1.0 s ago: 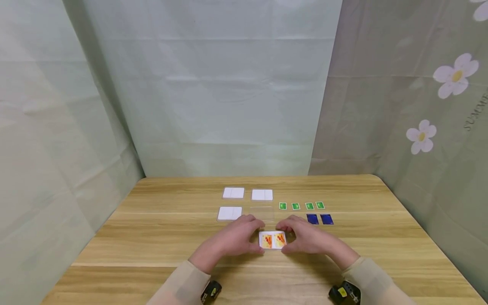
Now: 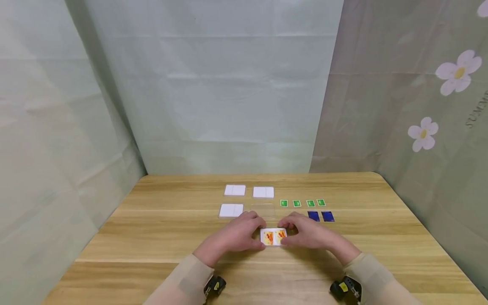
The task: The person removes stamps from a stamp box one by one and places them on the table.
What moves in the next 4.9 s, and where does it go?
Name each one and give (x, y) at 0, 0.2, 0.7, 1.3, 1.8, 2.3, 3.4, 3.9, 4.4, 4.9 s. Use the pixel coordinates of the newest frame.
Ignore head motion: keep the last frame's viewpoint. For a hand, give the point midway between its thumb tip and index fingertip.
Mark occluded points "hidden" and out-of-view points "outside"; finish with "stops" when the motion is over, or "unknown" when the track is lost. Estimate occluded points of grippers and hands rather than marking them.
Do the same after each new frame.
yellow and red stamp: (281, 236) (281, 236) (281, 234) (280, 233) (287, 218) (286, 218) (286, 220) (285, 220) hidden hidden
right hand: (272, 237) (272, 237) (273, 235) (275, 228) (281, 215) (280, 215) (279, 217) (277, 216) (267, 230) (260, 238)

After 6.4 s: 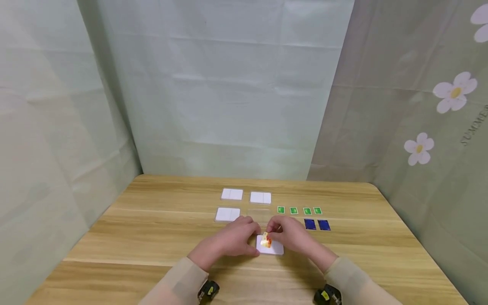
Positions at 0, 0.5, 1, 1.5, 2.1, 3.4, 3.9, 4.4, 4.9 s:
yellow and red stamp: (266, 241) (285, 223) (297, 219) (297, 223) (297, 223) hidden hidden (297, 221) (297, 221)
right hand: (261, 237) (278, 220) (290, 215) (289, 218) (288, 220) (280, 224) (273, 242) (272, 246) (272, 249)

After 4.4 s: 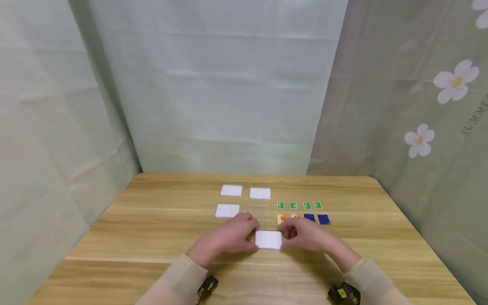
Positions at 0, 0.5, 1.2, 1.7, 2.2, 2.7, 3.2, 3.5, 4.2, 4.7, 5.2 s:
clear plastic lid: (259, 212) (259, 212) (259, 212) (260, 212) (260, 212) (260, 212) (261, 214) (262, 218) (267, 230) (269, 235) (268, 238)
left hand: (249, 241) (249, 242) (248, 222) (248, 214) (248, 214) (248, 213) (250, 212) (251, 215) (254, 228) (256, 235) (256, 239)

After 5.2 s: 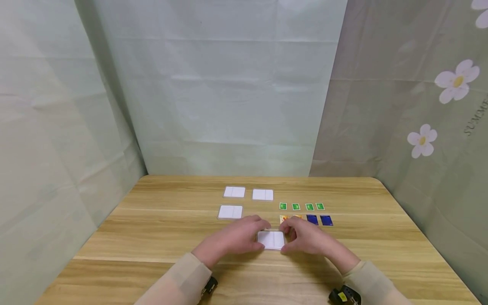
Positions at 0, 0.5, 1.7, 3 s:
clear plastic lid: (271, 238) (271, 240) (270, 240) (264, 221)
white stamp box base: (271, 241) (271, 241) (270, 241) (264, 222)
left hand: (259, 239) (259, 241) (254, 255) (250, 240)
right hand: (273, 245) (273, 245) (276, 255) (264, 240)

